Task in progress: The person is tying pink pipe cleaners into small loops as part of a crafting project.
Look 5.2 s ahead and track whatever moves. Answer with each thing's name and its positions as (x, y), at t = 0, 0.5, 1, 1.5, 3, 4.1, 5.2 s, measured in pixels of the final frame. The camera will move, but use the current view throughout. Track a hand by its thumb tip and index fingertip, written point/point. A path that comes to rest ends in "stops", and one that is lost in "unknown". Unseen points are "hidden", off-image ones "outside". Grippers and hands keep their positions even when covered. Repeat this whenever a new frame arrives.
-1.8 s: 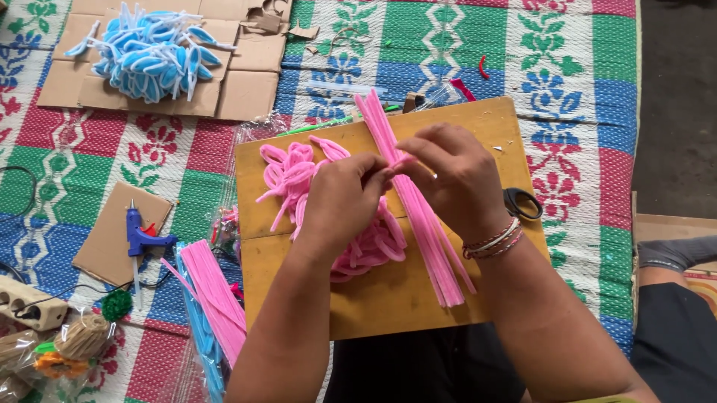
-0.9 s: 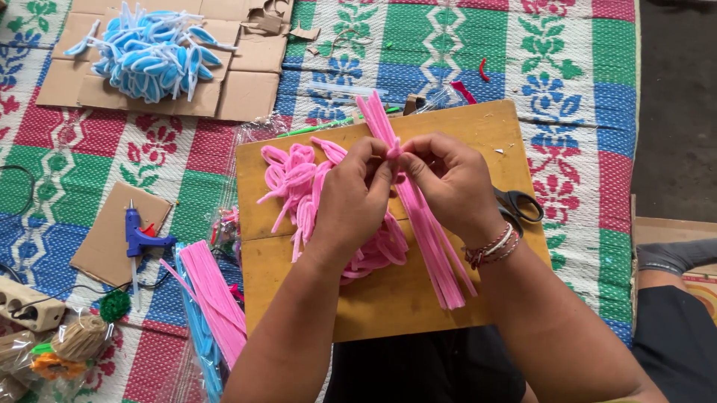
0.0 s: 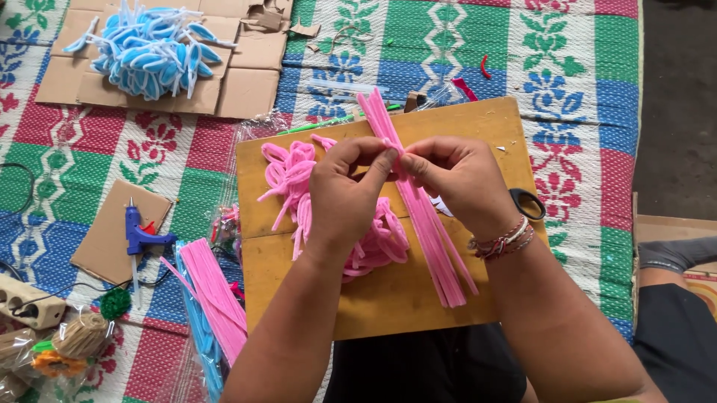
left hand: (394, 151)/(393, 147) (396, 154)/(391, 146) (393, 159)/(394, 165) (397, 153)/(395, 146) (388, 147)/(379, 126) (375, 155)/(372, 145) (391, 157)/(391, 145)
right hand: (400, 157)/(400, 157) (404, 160)/(396, 162) (400, 172)/(392, 176) (401, 162)/(394, 156) (408, 156)/(400, 151) (405, 161)/(400, 154) (399, 158)/(400, 156)

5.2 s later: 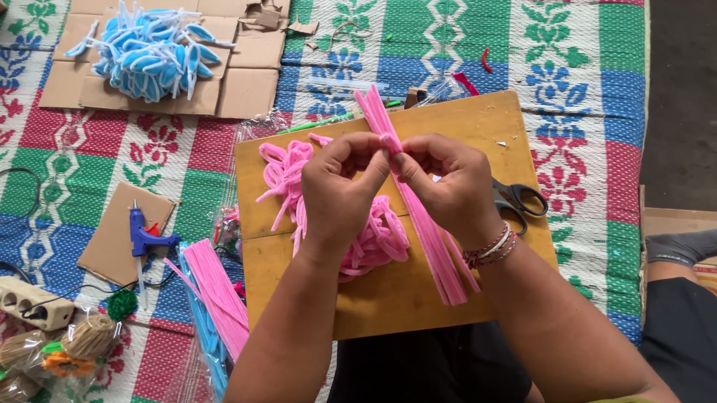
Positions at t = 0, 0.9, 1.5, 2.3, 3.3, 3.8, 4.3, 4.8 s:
pink pipe cleaner: (391, 146) (390, 147) (382, 152) (380, 157) (385, 155) (383, 147) (378, 146) (389, 144)
left hand: (386, 154)/(385, 142) (387, 151)/(390, 150) (383, 159)/(380, 163) (378, 161)/(377, 160) (372, 146)/(377, 148) (397, 144)/(390, 137) (377, 134)/(376, 133) (393, 151)/(385, 130)

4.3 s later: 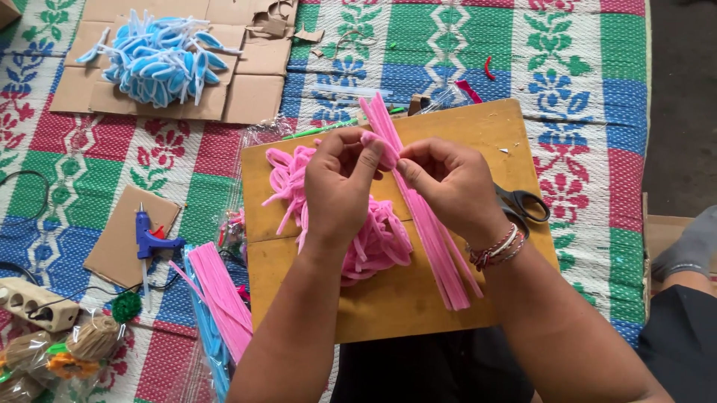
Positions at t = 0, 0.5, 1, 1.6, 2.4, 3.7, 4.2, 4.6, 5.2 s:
pink pipe cleaner: (382, 150) (392, 148) (395, 150) (387, 153) (375, 150) (397, 151) (404, 156) (400, 157) (391, 151)
left hand: (380, 138)/(380, 138) (396, 156)/(389, 135) (393, 161)/(394, 145) (384, 157)/(386, 146) (371, 144)/(369, 143) (396, 154)/(396, 147) (404, 164)/(401, 154) (402, 155)/(399, 154) (389, 153)/(385, 154)
right hand: (401, 163)/(399, 155) (399, 167)/(398, 164) (406, 166)/(401, 164) (398, 175)/(394, 166) (391, 186)/(388, 165) (414, 151)/(415, 144) (422, 146)/(423, 138) (412, 158)/(411, 151) (396, 180)/(391, 143)

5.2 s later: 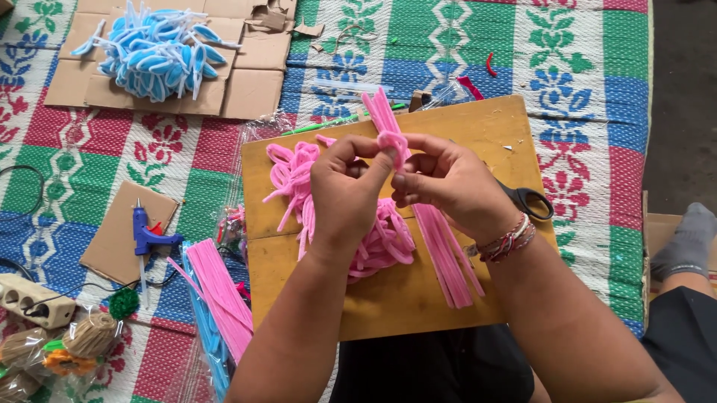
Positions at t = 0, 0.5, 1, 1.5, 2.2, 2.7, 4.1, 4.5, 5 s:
pink pipe cleaner: (393, 148) (385, 148) (392, 149) (387, 155) (380, 169) (375, 172) hidden hidden hidden
bundle of straight pink pipe cleaners: (425, 209) (425, 209) (425, 209) (425, 209) (425, 209) (425, 209) (407, 204) (410, 209) (416, 216)
pink pipe cleaner: hidden hidden hidden hidden hidden hidden hidden (429, 215) (373, 166)
left hand: (391, 150)/(387, 151) (383, 149)/(381, 144) (387, 144)/(384, 141) (379, 142)/(384, 147) (369, 151)/(369, 165) (368, 146)/(366, 165) (386, 169)/(387, 172) (393, 171)/(394, 170) (359, 131)/(370, 144)
right hand: (398, 177)/(393, 139) (389, 198)/(384, 152) (398, 172)/(397, 163) (395, 173)/(393, 173) (386, 181)/(389, 188) (379, 189)/(387, 192) (399, 178)/(399, 167) (402, 164)/(405, 147) (393, 186)/(382, 172)

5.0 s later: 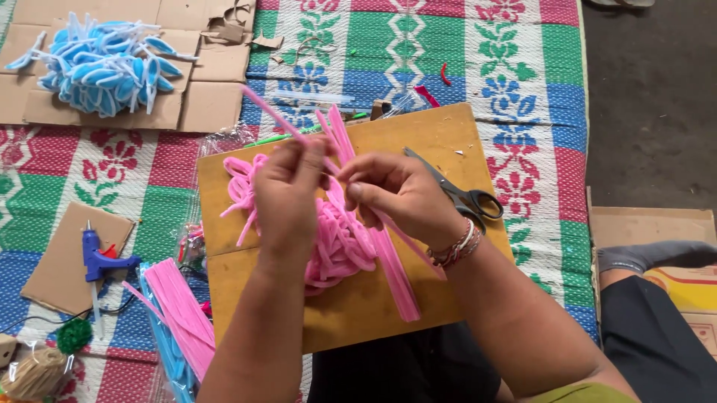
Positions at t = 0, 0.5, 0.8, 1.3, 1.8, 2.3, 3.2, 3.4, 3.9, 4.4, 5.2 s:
pink pipe cleaner: (334, 170) (333, 154) (336, 170) (364, 164) (361, 170) (355, 161) (346, 154) (347, 158) (353, 161) (368, 165) (365, 165)
left hand: (318, 136)/(330, 149) (294, 144)/(312, 140) (249, 153)/(355, 159) (351, 184)/(356, 174) (365, 190)/(372, 168) (360, 171)/(360, 155) (348, 157)/(340, 152) (343, 152)/(335, 134) (335, 149)/(340, 141) (366, 183)/(366, 166) (367, 183)/(373, 177)
right hand: (355, 190)/(343, 176) (348, 184)/(354, 186) (364, 171)/(356, 159) (379, 153)/(378, 148) (375, 154)/(371, 149) (370, 169)/(359, 156) (359, 174)/(354, 157) (360, 172)/(355, 160) (364, 166)/(359, 160) (369, 161)/(372, 154) (371, 161)/(366, 159)

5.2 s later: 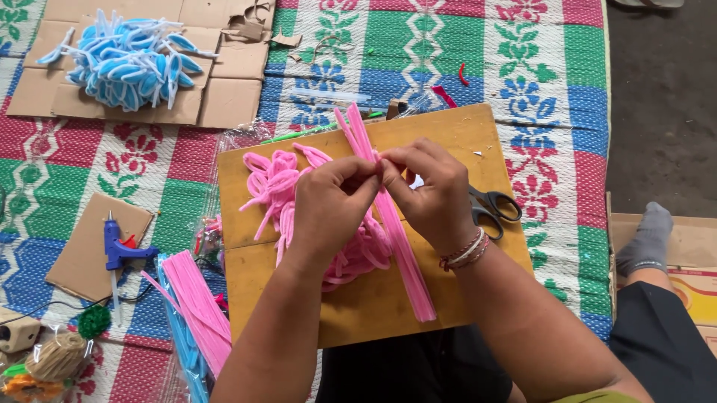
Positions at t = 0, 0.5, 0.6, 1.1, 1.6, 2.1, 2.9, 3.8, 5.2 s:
pink pipe cleaner: (378, 162) (368, 156) (363, 156) (362, 159) (373, 169) (373, 177) (377, 172) (379, 168) (381, 161)
left hand: (379, 181)/(385, 175) (367, 169)/(378, 166) (365, 166)/(370, 167) (356, 157)/(353, 154) (362, 173)/(371, 175) (368, 192)/(365, 182) (371, 183)/(380, 184) (376, 175)/(380, 176) (375, 167)/(373, 161)
right hand: (384, 159)/(379, 157) (376, 176)/(365, 156) (380, 178)/(368, 152) (385, 176)/(377, 163) (384, 170)/(378, 159) (388, 170)/(385, 166) (388, 158)/(386, 163) stops

